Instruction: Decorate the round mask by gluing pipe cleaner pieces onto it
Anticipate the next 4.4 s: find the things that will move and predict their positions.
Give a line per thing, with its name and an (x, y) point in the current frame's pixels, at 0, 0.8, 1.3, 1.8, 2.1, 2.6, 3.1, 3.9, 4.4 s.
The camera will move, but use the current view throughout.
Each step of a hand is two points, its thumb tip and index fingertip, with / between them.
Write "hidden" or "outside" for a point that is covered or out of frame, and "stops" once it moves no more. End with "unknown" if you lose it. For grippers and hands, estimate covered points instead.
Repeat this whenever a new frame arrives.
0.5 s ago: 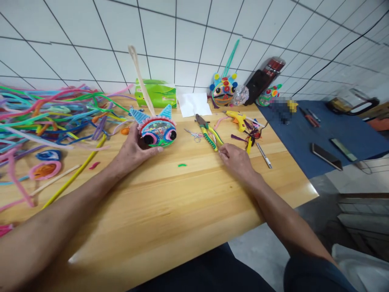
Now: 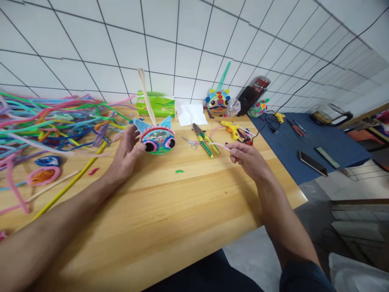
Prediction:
short pale pink pipe cleaner: (221, 146) (187, 175) (187, 173) (180, 170) (176, 168) (160, 185) (171, 170) (194, 170) (201, 160)
green and yellow pliers: (204, 139) (204, 139) (204, 139) (204, 139) (204, 139) (203, 138) (212, 129) (207, 163) (202, 158)
left hand: (146, 145)/(141, 127) (175, 170)/(170, 179) (179, 175)/(173, 182) (180, 175)/(177, 175) (180, 171)/(182, 168) (178, 169)/(177, 172) (180, 171)/(172, 177) (198, 168)/(192, 172) (205, 161)/(197, 165)
right hand: (230, 150)/(225, 147) (207, 178)/(202, 178) (198, 174)/(196, 164) (192, 167)/(189, 171) (183, 169)/(183, 170) (206, 143)/(211, 137) (213, 136)/(210, 134) (213, 172)/(200, 178) (193, 170)/(195, 171)

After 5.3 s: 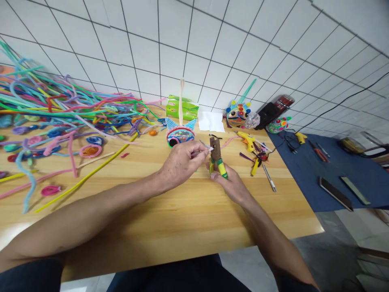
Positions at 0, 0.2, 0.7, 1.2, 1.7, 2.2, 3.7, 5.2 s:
short pale pink pipe cleaner: (209, 149) (211, 149) (209, 153) (207, 154) (208, 153) (208, 153) (208, 152) (203, 162)
green and yellow pliers: (218, 161) (218, 162) (216, 162) (215, 163) (215, 161) (215, 164) (216, 163) (235, 165)
left hand: (205, 152)/(207, 158) (205, 151)/(207, 157) (204, 155)/(205, 162) (205, 154)/(203, 162) (205, 155)/(206, 160) (205, 158)/(208, 162) (205, 154)/(206, 160) (211, 162)/(205, 167)
right hand: (212, 174)/(210, 171) (211, 175)/(210, 172) (210, 175)/(209, 172) (210, 173)/(209, 171) (208, 171)/(209, 172) (205, 176)/(205, 176) (208, 174)/(208, 174) (236, 169)/(238, 172)

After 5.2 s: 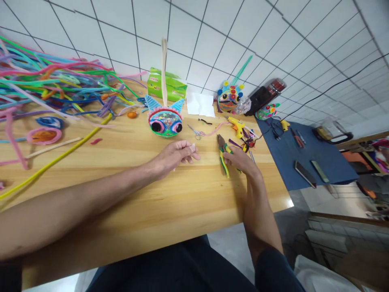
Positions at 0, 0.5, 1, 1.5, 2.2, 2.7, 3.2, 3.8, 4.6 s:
short pale pink pipe cleaner: (191, 149) (186, 164) (204, 159) (202, 151) (198, 158) (200, 156) (204, 155) (189, 157) (201, 154)
left hand: (200, 148)/(194, 154) (201, 157)/(194, 157) (203, 152)/(200, 154) (205, 151)/(200, 151) (195, 155)/(192, 159) (194, 155)/(188, 162) (194, 153)/(189, 161) (195, 159)/(190, 163) (197, 157)/(194, 167)
right hand: (224, 155)/(226, 158) (224, 152)/(226, 157) (214, 150)/(214, 148) (205, 155)/(207, 162) (203, 160)/(203, 165) (212, 156)/(210, 160) (215, 152)/(217, 158) (196, 156)/(194, 160) (209, 152)/(208, 154)

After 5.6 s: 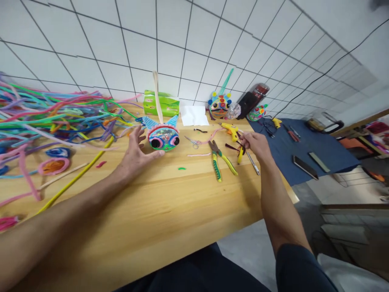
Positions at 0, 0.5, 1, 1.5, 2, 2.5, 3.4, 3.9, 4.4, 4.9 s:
yellow hot glue gun: (231, 130) (230, 127) (254, 109) (235, 111) (240, 111) (278, 100) (248, 98) (223, 118) (221, 128) (223, 133)
curved pink pipe cleaner: (215, 133) (215, 133) (222, 130) (215, 127) (221, 135) (221, 122) hidden hidden hidden hidden
left hand: (164, 151)/(143, 126) (174, 151)/(160, 127) (175, 148)/(157, 125) (169, 146)/(151, 123) (222, 125)/(216, 117) (216, 127)/(216, 131) (197, 161)/(188, 167) (207, 131)/(221, 144) (215, 134)/(225, 152) (226, 149)/(228, 161)
right hand: (244, 130)/(239, 140) (230, 130)/(232, 135) (240, 120)/(245, 121) (233, 118)/(234, 120) (239, 113)/(236, 122) (279, 102)/(263, 108) (252, 102)/(235, 112) (226, 131)/(216, 137) (223, 140)/(209, 142) (226, 146)/(208, 147)

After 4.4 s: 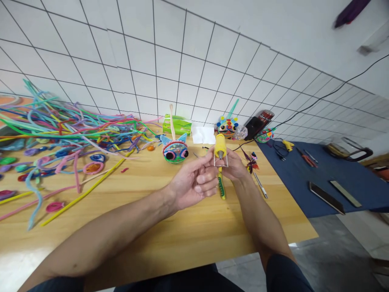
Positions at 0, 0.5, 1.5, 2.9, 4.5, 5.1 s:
yellow hot glue gun: (220, 148) (221, 152) (212, 147) (211, 142) (269, 123) (274, 122)
left hand: (214, 152)/(220, 166) (222, 164)/(221, 173) (211, 160)/(204, 166) (202, 150)/(197, 154) (220, 154)/(211, 158) (215, 152)/(212, 148)
right hand: (220, 157)/(211, 158) (222, 162)/(210, 162) (214, 154)/(208, 158) (211, 146)/(204, 148) (267, 124)/(256, 132) (266, 129)/(263, 130)

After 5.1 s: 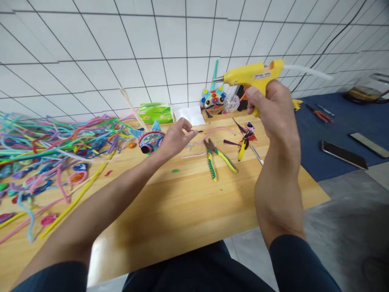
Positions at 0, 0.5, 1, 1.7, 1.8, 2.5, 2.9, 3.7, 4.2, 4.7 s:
round colorful mask with blue ears: (151, 142) (151, 142) (156, 142) (164, 146) stops
yellow hot glue gun: (254, 75) (228, 89) (196, 116) (192, 130) stops
left hand: (195, 133)/(191, 130) (135, 160)/(132, 174) (161, 154)/(152, 135) (173, 155)/(158, 133) stops
right hand: (245, 89)/(243, 91) (210, 110)/(220, 98) (185, 130)/(199, 127) (190, 137)/(194, 134) (189, 138)/(193, 137) (190, 139)/(195, 139) stops

